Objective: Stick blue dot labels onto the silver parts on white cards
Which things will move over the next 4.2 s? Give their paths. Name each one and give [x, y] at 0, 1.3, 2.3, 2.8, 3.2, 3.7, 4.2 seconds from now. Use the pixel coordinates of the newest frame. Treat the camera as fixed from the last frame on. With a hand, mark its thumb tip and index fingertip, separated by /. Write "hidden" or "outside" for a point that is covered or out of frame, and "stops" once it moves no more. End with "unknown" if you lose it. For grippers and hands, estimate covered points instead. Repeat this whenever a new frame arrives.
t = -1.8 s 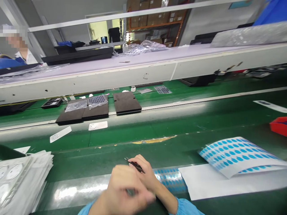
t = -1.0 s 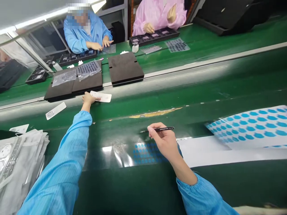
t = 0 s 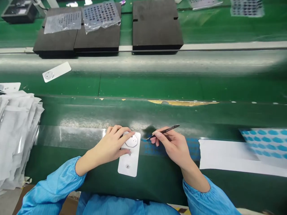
black tweezers: [163, 132] [151, 129] [151, 130] [149, 145] [136, 153] [134, 152] [133, 154]
white card with silver disc: [129, 154] [127, 146] [128, 148] [127, 150] [127, 154] [125, 157] [125, 156]
left hand: [129, 150]/[134, 135] [132, 145]/[133, 134] stops
right hand: [154, 131]/[152, 135] [140, 130]/[141, 134] [140, 131]/[141, 135] [149, 143]/[140, 138] [143, 151]/[132, 141] [141, 152]/[130, 140] [140, 152]/[132, 141]

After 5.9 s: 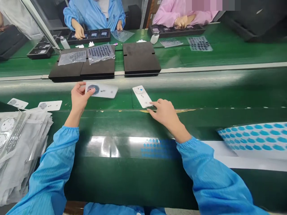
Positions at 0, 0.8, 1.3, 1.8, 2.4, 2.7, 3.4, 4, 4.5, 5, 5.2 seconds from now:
black tweezers: [158, 170] [154, 141] [145, 134] [143, 133] [144, 133] [150, 136] [135, 157] [134, 157] [135, 155] [128, 204] [129, 180]
white card with silver disc: [143, 96] [169, 98] stops
white card with silver disc: [102, 90] [127, 154] [127, 152] [126, 151] [127, 150] [126, 150] [126, 151] [126, 153] [125, 156] [119, 170] [118, 183]
white card with silver disc: [50, 106] [50, 106] [50, 106] [50, 106] [50, 106] [50, 106] [50, 106] [50, 106] [50, 106] [50, 106] [78, 105]
blue dot label: hidden hidden [133, 144] [133, 144] [133, 144] [133, 144] [130, 142] [129, 143] [129, 117] [129, 91] [129, 91]
left hand: [96, 91]/[89, 86] [127, 160]/[130, 140] [129, 156]/[131, 139] [129, 156]/[131, 139] [130, 156]/[131, 138] [130, 155]/[131, 138] [131, 156]/[130, 139] [130, 156]/[129, 139] [131, 157]/[129, 139] [106, 125]/[104, 114] [85, 107]/[69, 101]
right hand: [151, 106]/[150, 104] [148, 142]/[147, 145] [138, 135]/[138, 139] [136, 134]/[137, 138] [136, 135]/[136, 138] [142, 137]/[140, 139] [140, 153]/[133, 146] [139, 154]/[134, 145] [139, 153]/[134, 143] [126, 198]/[123, 179] [132, 205]/[123, 196]

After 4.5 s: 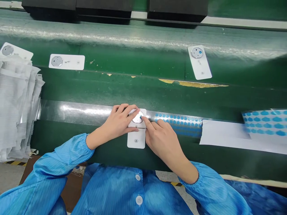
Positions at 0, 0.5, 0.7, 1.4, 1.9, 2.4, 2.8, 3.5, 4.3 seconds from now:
black tweezers: [143, 128] [132, 168] [136, 150] [152, 71] [176, 111] [169, 120] [167, 115] [161, 111] [162, 111]
white card with silver disc: [137, 128] [128, 142] [126, 154] [151, 28] stops
white card with silver disc: [67, 62] [67, 62] [71, 62] [75, 37] [140, 129] stops
blue dot label: [155, 87] [176, 44] stops
blue dot label: hidden hidden hidden hidden hidden hidden [149, 127] [143, 122] [143, 122]
left hand: [138, 129]/[138, 112] [113, 93]/[111, 78] [82, 67]/[59, 53] [73, 42]/[60, 17] [134, 127]/[142, 109] [134, 133]/[140, 115] stops
right hand: [148, 127]/[143, 116] [129, 163]/[127, 148] [135, 169]/[126, 161] [154, 70]/[150, 64] [170, 111]/[164, 115] [162, 120]/[158, 124] [160, 115]/[156, 121] [152, 110]/[151, 116] [153, 110]/[151, 116]

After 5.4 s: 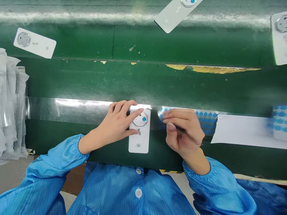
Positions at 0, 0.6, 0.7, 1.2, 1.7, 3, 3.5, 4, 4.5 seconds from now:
black tweezers: [180, 129] [145, 134] [145, 134] [144, 135] [145, 131] [129, 55] [193, 104] [188, 98] [186, 99]
white card with silver disc: [139, 130] [139, 132] [139, 132] [138, 131] [138, 132] outside outside stops
white card with silver disc: [35, 43] [35, 43] [35, 43] [35, 43] [35, 43] [49, 38] [125, 129] [140, 129] [135, 128]
left hand: [136, 131]/[141, 111] [136, 131]/[141, 111] [136, 131]/[141, 111] [136, 131]/[141, 111] [137, 130]/[140, 111] [57, 46]/[28, 23] [124, 111]/[134, 91] [132, 128]/[140, 108] [131, 129]/[139, 108]
right hand: [166, 124]/[159, 122] [154, 130]/[143, 121] [154, 130]/[142, 120] [153, 130]/[145, 121] [155, 128]/[146, 119] [134, 47]/[127, 41] [187, 102]/[177, 104] [179, 99]/[174, 102] [176, 99]/[172, 103]

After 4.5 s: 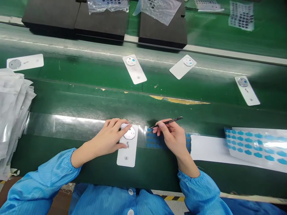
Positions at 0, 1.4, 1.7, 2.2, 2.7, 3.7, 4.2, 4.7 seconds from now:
black tweezers: [165, 122] [150, 123] [150, 124] [150, 123] [149, 140] [134, 145] [136, 146] [136, 148]
blue dot label: [148, 130] [133, 133] [134, 133] [133, 133] [133, 133] hidden hidden [133, 134]
right hand: [159, 122]/[157, 125] [141, 123]/[141, 127] [141, 123]/[141, 127] [141, 123]/[140, 127] [147, 139]/[140, 136] [140, 142]/[134, 135] [143, 142]/[135, 134] [140, 141]/[135, 135]

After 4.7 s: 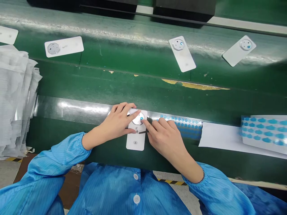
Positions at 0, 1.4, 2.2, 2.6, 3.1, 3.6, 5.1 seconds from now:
black tweezers: [144, 133] [226, 103] [146, 105] [164, 130] [245, 142] [221, 141] [167, 109]
white card with silver disc: [137, 130] [154, 82] [157, 46] stops
white card with silver disc: [64, 47] [68, 42] [71, 110] [49, 127] [88, 158] hidden [149, 125]
clear film strip with blue dots: [119, 117] [119, 117] [141, 96] [151, 121] hidden hidden hidden
blue dot label: [142, 119] hidden [160, 31] stops
left hand: [133, 130]/[139, 113] [68, 45]/[50, 37] [55, 94]/[55, 100] [46, 108]/[42, 112] [81, 123]/[84, 127] unknown
right hand: [149, 126]/[144, 120] [194, 83]/[178, 82] [145, 98]/[143, 88] [163, 121]/[152, 115] [250, 134]/[251, 122] [222, 136]/[222, 129] [160, 109]/[155, 115]

